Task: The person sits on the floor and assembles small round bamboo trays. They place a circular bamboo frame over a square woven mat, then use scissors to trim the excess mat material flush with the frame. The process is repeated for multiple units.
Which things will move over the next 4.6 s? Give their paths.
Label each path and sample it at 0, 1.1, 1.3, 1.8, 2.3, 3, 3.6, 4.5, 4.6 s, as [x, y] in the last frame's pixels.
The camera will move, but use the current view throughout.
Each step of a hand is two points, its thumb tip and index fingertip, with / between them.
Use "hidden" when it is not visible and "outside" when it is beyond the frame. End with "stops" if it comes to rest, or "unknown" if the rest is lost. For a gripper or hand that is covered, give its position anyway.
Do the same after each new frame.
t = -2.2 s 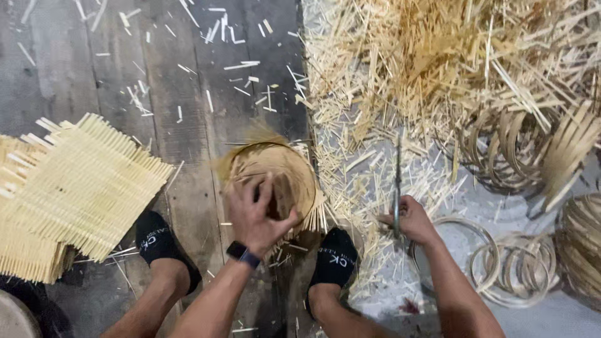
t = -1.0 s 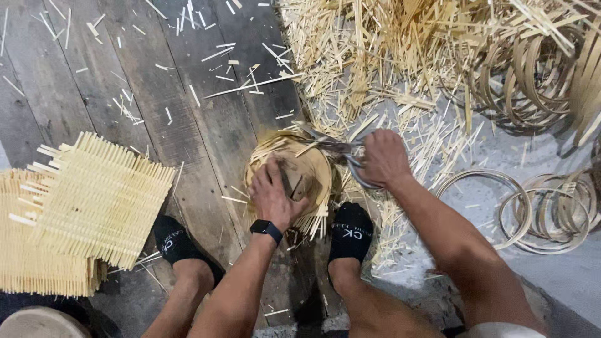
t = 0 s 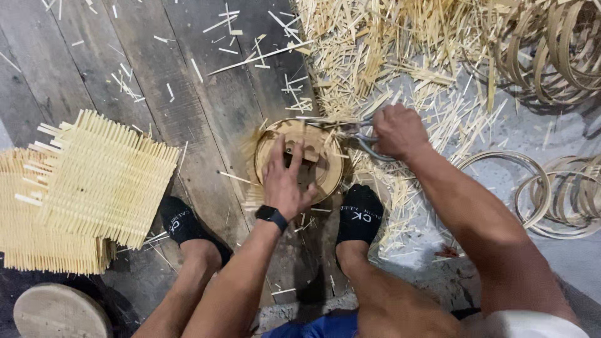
large metal scissors: [349, 130] [345, 132] [336, 131] [345, 137] [350, 135] [346, 135] [349, 135] [409, 91] [409, 91]
round wooden mold with handle: [299, 160] [294, 161] [295, 161] [292, 164] [289, 164] [292, 163] [293, 167] [302, 172] [302, 169]
left hand: [314, 185]/[301, 136] [324, 168]/[286, 135] [320, 170]/[293, 134] [311, 191]/[308, 152] [311, 179]/[281, 136] [314, 185]/[298, 138] [301, 202]/[314, 155] [308, 120]/[303, 118] [308, 118]/[301, 114]
right hand: [364, 138]/[385, 124] [358, 139]/[378, 127] [359, 139]/[370, 127] [354, 140]/[375, 133] [361, 144]/[379, 133] [361, 138]/[376, 133] [359, 144]/[377, 125] [324, 152]/[331, 153] [324, 148]/[333, 151]

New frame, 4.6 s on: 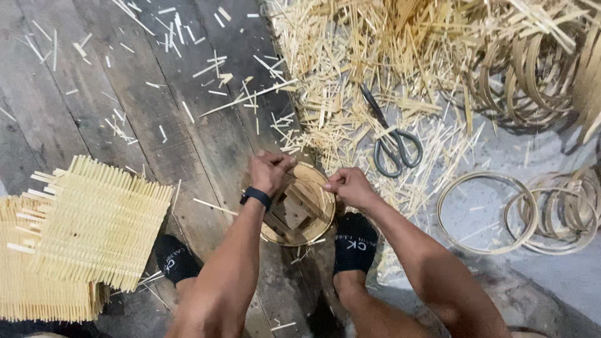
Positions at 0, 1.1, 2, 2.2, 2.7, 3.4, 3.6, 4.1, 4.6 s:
round wooden mold with handle: [295, 204] [290, 185] [287, 183] [287, 184] [297, 186] [343, 171] [356, 169] [324, 179] [266, 186]
round woven bamboo tray: [295, 204] [290, 190] [287, 189] [287, 189] [279, 181] [251, 173] [269, 195] outside hidden
left hand: [298, 154]/[291, 150] [247, 181]/[256, 180] [288, 212]/[284, 199] [284, 210]/[284, 201] [261, 193]/[265, 179] [215, 196]/[229, 186] [254, 216]/[264, 215] [279, 158]/[296, 168] [223, 178]/[218, 170]
right hand: [315, 182]/[324, 184] [325, 182]/[321, 183] [318, 195]/[323, 188] [315, 198]/[318, 189] [289, 201]/[319, 165] [374, 179]/[353, 163] [387, 176]/[365, 160] [352, 181]/[331, 160] [306, 172]/[295, 182]

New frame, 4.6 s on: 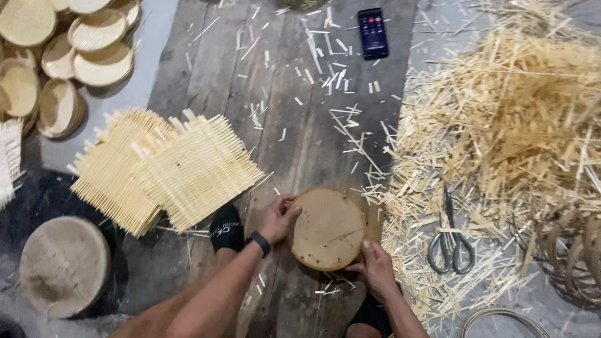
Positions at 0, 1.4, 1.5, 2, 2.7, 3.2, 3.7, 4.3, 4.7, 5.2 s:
square woven bamboo mat: [199, 172] [252, 124] [321, 200] [328, 233] [328, 237] [335, 246] [332, 258] [332, 251] stops
thin bamboo hoop: [505, 330] [505, 330] [505, 330] [505, 330] [505, 330] [505, 330] [505, 330] outside outside outside
left hand: [303, 202]/[299, 194] [239, 194]/[238, 175] [287, 248]/[303, 228] [288, 225]/[277, 210] [315, 280]/[310, 286] [314, 277]/[317, 273] [305, 281]/[305, 281] outside/[337, 337] outside/[441, 332] [334, 245]/[331, 304]
right hand: [369, 236]/[352, 238] [397, 258]/[391, 252] [408, 251]/[389, 243] [364, 242]/[370, 233] [363, 243]/[371, 234] [359, 242]/[378, 229] outside outside outside [338, 331]/[350, 321]

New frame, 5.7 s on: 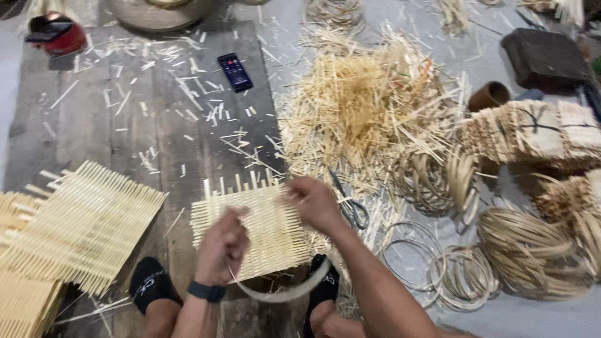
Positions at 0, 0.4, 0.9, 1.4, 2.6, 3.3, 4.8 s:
square woven bamboo mat: [254, 230] [254, 230] [254, 230] [254, 230] [254, 230] [254, 230] [247, 202]
thin bamboo hoop: [279, 252] [264, 238] [267, 244] [257, 235] [250, 237] [251, 233] [256, 220]
left hand: [218, 206]/[240, 217] [209, 205]/[217, 223] [221, 212]/[214, 231] [201, 213]/[212, 223] [214, 238]/[206, 228] [217, 238]/[211, 229] [245, 187]/[244, 187]
right hand: [283, 201]/[287, 191] [306, 188]/[300, 205] [298, 196]/[313, 214] [297, 201]/[293, 212] [283, 222]/[287, 215] [277, 211]/[282, 207] [224, 230]/[221, 220]

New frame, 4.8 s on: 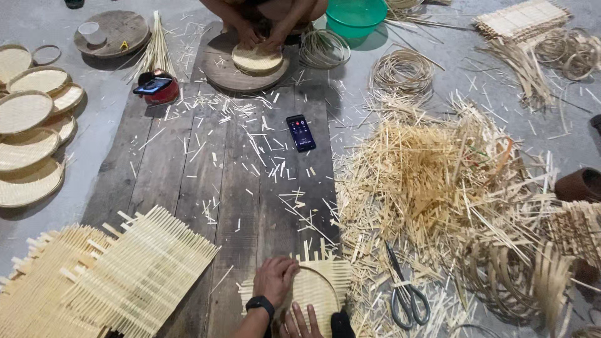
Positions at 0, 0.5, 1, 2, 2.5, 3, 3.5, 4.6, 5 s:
large metal scissors: [403, 284] [403, 284] [403, 284] [403, 284] [403, 284] [403, 284] [403, 284] outside [382, 327]
round wooden mold with handle: hidden hidden hidden hidden hidden hidden hidden [308, 305] [317, 319]
square woven bamboo mat: [302, 295] [300, 296] [303, 302] [302, 318] [305, 317] [297, 319] [299, 336] [316, 309] [323, 322]
thin bamboo hoop: [302, 302] [301, 305] [301, 308] [303, 323] [303, 322] [296, 324] [295, 330] [307, 309] [314, 320]
left hand: [296, 263]/[295, 261] [295, 265]/[295, 264] [297, 264]/[298, 260] [301, 268]/[301, 270] [303, 261]/[297, 263] [267, 273]/[267, 286] [296, 295]/[280, 293] [330, 312]/[290, 278] [336, 337]/[310, 285]
right hand: [271, 319]/[270, 307] [271, 327]/[267, 310] [267, 337]/[272, 312] [298, 290]/[299, 278] [298, 257]/[303, 255] [267, 277]/[285, 281] [381, 282]/[388, 283] outside outside/[395, 324]

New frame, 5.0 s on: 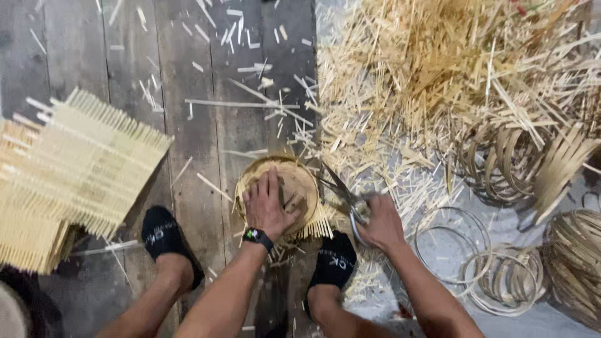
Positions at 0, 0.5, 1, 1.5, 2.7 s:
large metal scissors: [351, 200] [339, 184] [325, 181] [328, 182] [331, 185]
left hand: [301, 210]/[273, 162] [306, 210]/[280, 170] [297, 228]/[296, 180] [295, 212]/[261, 173] [289, 230]/[291, 191]
right hand: [352, 213]/[364, 198] [344, 192]/[357, 181] [338, 189]/[354, 184] [332, 194]/[354, 187] [343, 192]/[354, 186]

